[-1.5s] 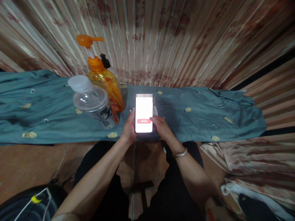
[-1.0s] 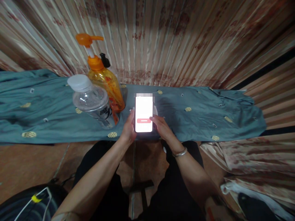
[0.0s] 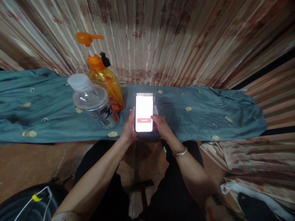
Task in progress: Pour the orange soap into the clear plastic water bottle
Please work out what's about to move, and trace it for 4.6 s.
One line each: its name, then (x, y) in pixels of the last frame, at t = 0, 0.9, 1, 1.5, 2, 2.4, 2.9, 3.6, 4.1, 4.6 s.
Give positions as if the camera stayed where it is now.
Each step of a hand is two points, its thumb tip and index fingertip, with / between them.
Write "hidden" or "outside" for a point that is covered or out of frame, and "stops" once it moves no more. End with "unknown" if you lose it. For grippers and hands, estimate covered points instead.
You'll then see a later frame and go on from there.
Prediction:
right hand: (147, 115)/(149, 121) (146, 114)/(145, 118) (146, 114)/(146, 119) (147, 115)/(147, 120) (148, 114)/(149, 121) (148, 115)/(149, 121) (147, 114)/(146, 120) stops

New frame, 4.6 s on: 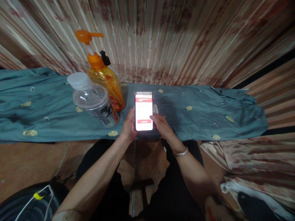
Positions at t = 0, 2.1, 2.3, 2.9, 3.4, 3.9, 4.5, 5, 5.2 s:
smartphone: (144, 112) (144, 111) (144, 111) (144, 112) (143, 111) (140, 110) (134, 108) (138, 107) (143, 108)
left hand: (133, 106)/(141, 104) (133, 105)/(140, 105) (132, 105)/(141, 105) (132, 106)/(140, 105) (133, 105)/(140, 104) (131, 104)/(140, 101) (129, 101)/(140, 100) (135, 101)/(146, 103) (141, 104)/(147, 107)
right hand: (145, 114)/(145, 119) (141, 119)/(143, 118) unknown

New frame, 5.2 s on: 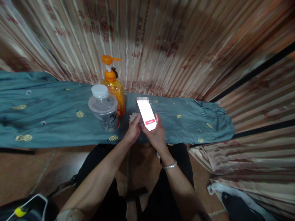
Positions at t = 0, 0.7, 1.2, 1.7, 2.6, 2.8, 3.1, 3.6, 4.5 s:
smartphone: (147, 114) (197, 120) (208, 119) (209, 119) (212, 121) stops
left hand: (141, 111)/(146, 114) (142, 116)/(143, 118) (141, 118)/(141, 119) (145, 118)/(143, 119) (146, 123)/(143, 130) (142, 123)/(139, 135) (137, 130)/(135, 132) (120, 117)/(86, 99) (120, 118)/(104, 108)
right hand: (140, 126)/(154, 113) (193, 126)/(204, 123) (203, 124)/(214, 123) unknown

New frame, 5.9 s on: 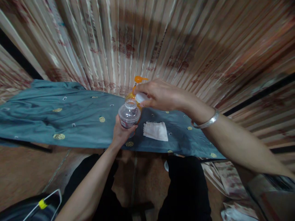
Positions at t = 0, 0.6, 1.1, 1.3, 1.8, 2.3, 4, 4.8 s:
white bottle cap: (141, 98) (180, 135) stops
white paper tissue: (155, 131) (155, 131) (154, 130) (153, 129) (161, 128) (159, 128) (170, 132) (170, 132)
orange soap bottle: (131, 98) (131, 98) (131, 98) (131, 98) (131, 98) (131, 98) (159, 123) (152, 124)
orange pump dispenser: (137, 83) (137, 83) (137, 83) (137, 83) (137, 83) (137, 83) (168, 104) (165, 106)
left hand: (136, 125)/(124, 114) (128, 128)/(111, 115) (137, 144)/(133, 148) (145, 143)/(147, 142) (154, 142)/(158, 135) (154, 142)/(158, 134) unknown
right hand: (140, 103)/(134, 99) (179, 137)/(178, 135) (165, 132)/(165, 130) (163, 130)/(160, 128) (166, 129)/(166, 121) (155, 126)/(157, 117) (155, 111)/(157, 110) (150, 112)/(158, 109)

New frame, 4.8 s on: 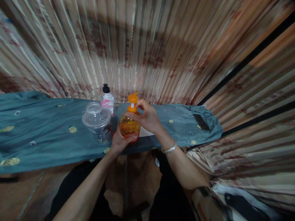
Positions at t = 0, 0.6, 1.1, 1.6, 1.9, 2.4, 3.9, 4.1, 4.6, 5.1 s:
orange soap bottle: (130, 125) (130, 125) (130, 125) (131, 125) (131, 125) (131, 125) (136, 125) stops
orange pump dispenser: (133, 106) (133, 106) (133, 106) (136, 104) (137, 105) (136, 105) (151, 93) (147, 95) stops
right hand: (121, 114)/(132, 109) (121, 114)/(128, 112) (123, 113)/(129, 112) (124, 113)/(130, 108) (123, 113)/(133, 104) (125, 113)/(134, 105) (143, 100)/(143, 98) (140, 102)/(140, 97) (140, 103)/(142, 95) (142, 102)/(142, 94)

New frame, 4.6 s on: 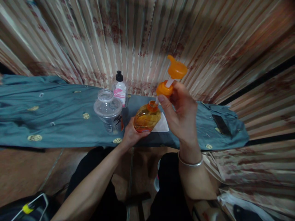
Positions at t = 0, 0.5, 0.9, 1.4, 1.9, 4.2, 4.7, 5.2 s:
orange pump dispenser: (168, 85) (171, 84) (187, 79) (188, 78) (197, 76) (175, 80) stops
right hand: (157, 93)/(159, 84) (160, 92)/(160, 83) (179, 88)/(174, 81) (181, 91)/(176, 87) (199, 100)/(185, 83) (167, 96)/(165, 81) (165, 99)/(164, 82) (164, 94)/(166, 83)

